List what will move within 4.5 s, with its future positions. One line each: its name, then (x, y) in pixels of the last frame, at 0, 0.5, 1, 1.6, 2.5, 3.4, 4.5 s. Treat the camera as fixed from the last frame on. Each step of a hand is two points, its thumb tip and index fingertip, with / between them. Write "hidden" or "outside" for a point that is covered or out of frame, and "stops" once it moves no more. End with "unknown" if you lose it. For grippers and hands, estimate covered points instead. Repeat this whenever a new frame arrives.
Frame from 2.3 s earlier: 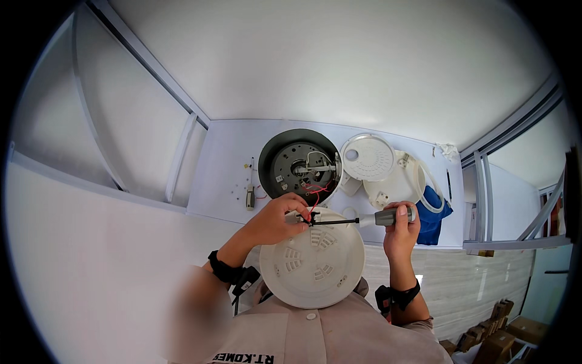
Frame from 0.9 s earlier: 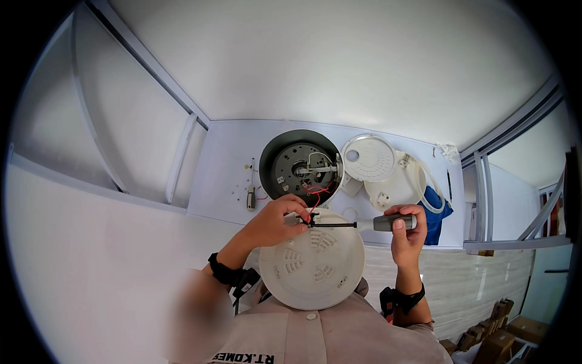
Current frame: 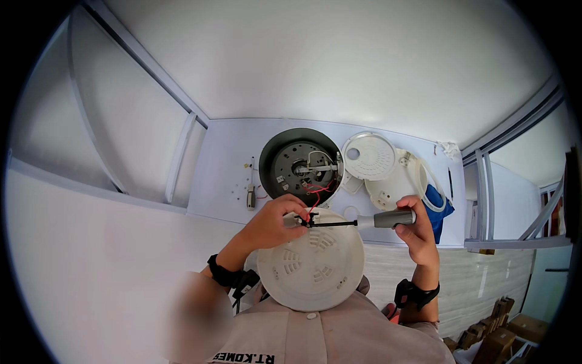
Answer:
grey-handled screwdriver: (373, 220) (369, 222) (371, 223) (373, 223) (375, 227) (376, 226) (384, 231)
left hand: (304, 231)/(304, 220) (304, 235)/(305, 224) (305, 233)/(306, 223) (308, 232)/(309, 215) (312, 220)/(309, 218) (316, 232)/(312, 222) (314, 235)/(311, 225)
right hand: (395, 227)/(397, 203) (395, 219)/(392, 202) (397, 209)/(396, 202) (399, 213)/(400, 204) (406, 214)/(400, 212) (399, 219)/(399, 216) (407, 217)/(409, 213)

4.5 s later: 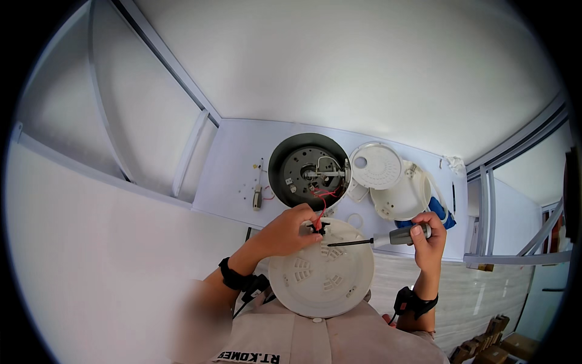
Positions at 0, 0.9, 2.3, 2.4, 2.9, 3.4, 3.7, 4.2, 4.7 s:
grey-handled screwdriver: (387, 238) (380, 256) (358, 200) (357, 199) (359, 216) (358, 183) (357, 181) (356, 176) (357, 176)
round white vented base cover: (321, 268) (319, 263) (312, 167) (311, 166) (312, 173) stops
left hand: (319, 239)/(316, 228) (316, 236)/(312, 228) (263, 174)/(274, 184) (272, 175)/(275, 184) (284, 178)/(273, 181) (284, 174)/(269, 163) (283, 165)/(272, 156) (284, 159)/(278, 146) (285, 157)/(279, 148)
right hand: (410, 227)/(413, 223) (359, 256)/(358, 234) (337, 186)/(341, 182) (337, 183)/(342, 177) (336, 180)/(343, 173) (334, 178)/(348, 173) (335, 177)/(355, 163) (339, 174)/(353, 155) (342, 170)/(354, 157)

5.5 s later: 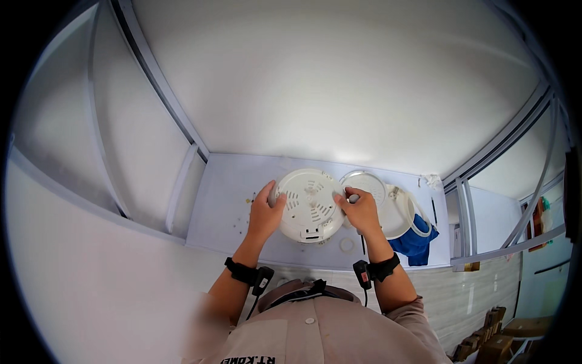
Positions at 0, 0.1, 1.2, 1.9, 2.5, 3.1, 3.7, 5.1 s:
grey-handled screwdriver: (355, 214) (354, 221) (357, 223) hidden hidden hidden (359, 230) (346, 237)
round white vented base cover: (309, 205) (309, 204) (310, 205) (311, 205) (311, 205) (310, 202) (308, 207) (298, 224)
white rice cooker body: hidden hidden hidden hidden hidden (310, 216) (308, 220) (297, 185)
left hand: (283, 195)/(272, 184) (282, 192)/(271, 181) (288, 190)/(272, 180) (289, 190)/(273, 181) (291, 191)/(273, 181) (285, 185)/(282, 191) (275, 188)/(286, 195) (259, 205)/(256, 173)
right hand: (335, 197)/(346, 191) (334, 195)/(344, 192) (334, 194)/(340, 193) (335, 179)/(345, 192) (335, 179)/(344, 185) (334, 178)/(344, 194) (331, 195)/(339, 203) (336, 227)/(341, 191)

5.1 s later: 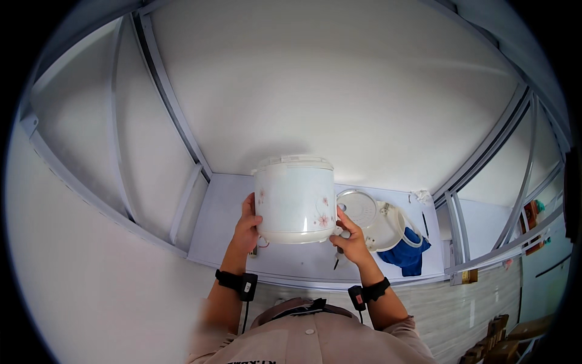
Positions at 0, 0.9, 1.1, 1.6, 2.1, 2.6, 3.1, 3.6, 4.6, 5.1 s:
grey-handled screwdriver: (340, 249) (336, 260) (333, 258) (331, 260) (328, 260) (338, 266) (347, 262) (346, 258) (354, 220) hidden
white rice cooker body: (295, 200) (304, 219) (302, 218) (305, 220) (304, 217) (304, 217) (303, 211) (303, 215) (314, 219) (304, 216)
white plastic lid ring: (294, 162) (305, 198) (303, 201) (305, 211) (304, 215) (304, 215) (304, 209) (302, 215) (311, 192) (330, 160)
left hand: (260, 217)/(257, 191) (274, 241)/(273, 202) (272, 233)/(272, 201) (262, 214)/(272, 205) (266, 213)/(272, 204) (290, 212)/(286, 202) (323, 246)/(316, 237) (314, 251)/(312, 240) (309, 231)/(308, 216) (321, 251)/(321, 230)
right hand: (330, 240)/(335, 207) (336, 245)/(338, 216) (334, 242)/(336, 218) (333, 245)/(336, 224) (328, 242)/(334, 218) (335, 247)/(334, 228) (339, 241)/(340, 228) (335, 238)/(336, 221) (335, 214)/(340, 198) (338, 191)/(339, 192)

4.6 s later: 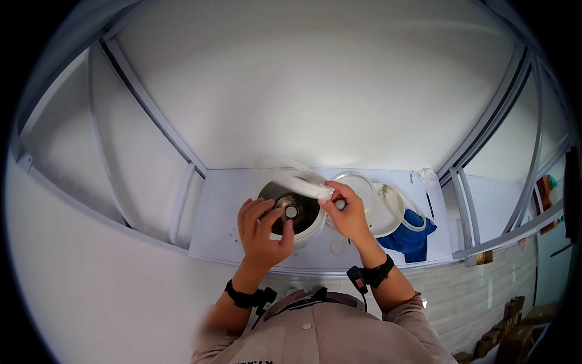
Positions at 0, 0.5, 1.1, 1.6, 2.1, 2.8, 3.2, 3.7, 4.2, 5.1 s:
white rice cooker body: (291, 209) (289, 206) (287, 206) (287, 207) (287, 208) (295, 199) stops
white plastic lid ring: (293, 180) (315, 144) (311, 147) (314, 148) (311, 146) (338, 154) (301, 178) (331, 157) (304, 172) (297, 185)
left hand: (289, 222)/(283, 207) (311, 241)/(308, 219) (313, 241)/(308, 220) (313, 245)/(306, 228) (317, 243)/(307, 221) (302, 241)/(298, 224) (299, 237)/(297, 222) (309, 235)/(298, 222) (305, 237)/(300, 220) (310, 234)/(309, 208)
right hand: (320, 202)/(324, 184) (326, 176)/(328, 176) (316, 192)/(323, 195) (317, 192)/(324, 197) (315, 192)/(321, 195) (326, 204)/(336, 200) (325, 216)/(325, 199) (315, 225)/(312, 200) (313, 229)/(310, 213) (311, 230)/(307, 210)

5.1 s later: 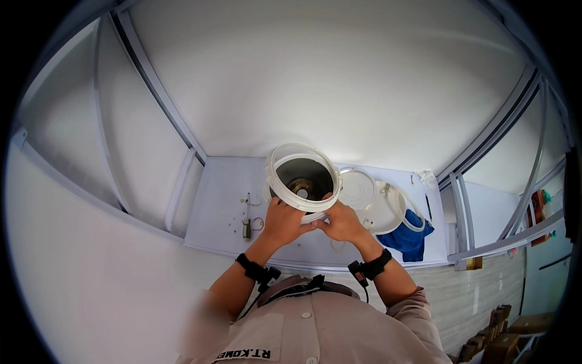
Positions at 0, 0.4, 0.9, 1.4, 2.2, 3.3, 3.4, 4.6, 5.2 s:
grey-handled screwdriver: hidden hidden hidden hidden (393, 243) (369, 242) (368, 242) (356, 239) (356, 239)
cream plastic cooker lid: (382, 208) (382, 208) (382, 208) (382, 208) (382, 208) (382, 208) (382, 208) (383, 193) (381, 193)
left hand: (313, 228)/(315, 201) (314, 224)/(319, 199) (307, 222)/(315, 204) (306, 221)/(312, 206) (308, 219)/(312, 204) (307, 221)/(310, 205) (307, 221)/(310, 205) (310, 220)/(312, 203) (293, 226)/(281, 206)
right hand: (315, 223)/(313, 203) (314, 225)/(314, 207) (312, 225)/(311, 205) (318, 226)/(314, 204) (409, 234)/(408, 232) (360, 244)/(364, 239) (360, 244)/(365, 237) (376, 229)/(374, 219) (351, 246)/(349, 240)

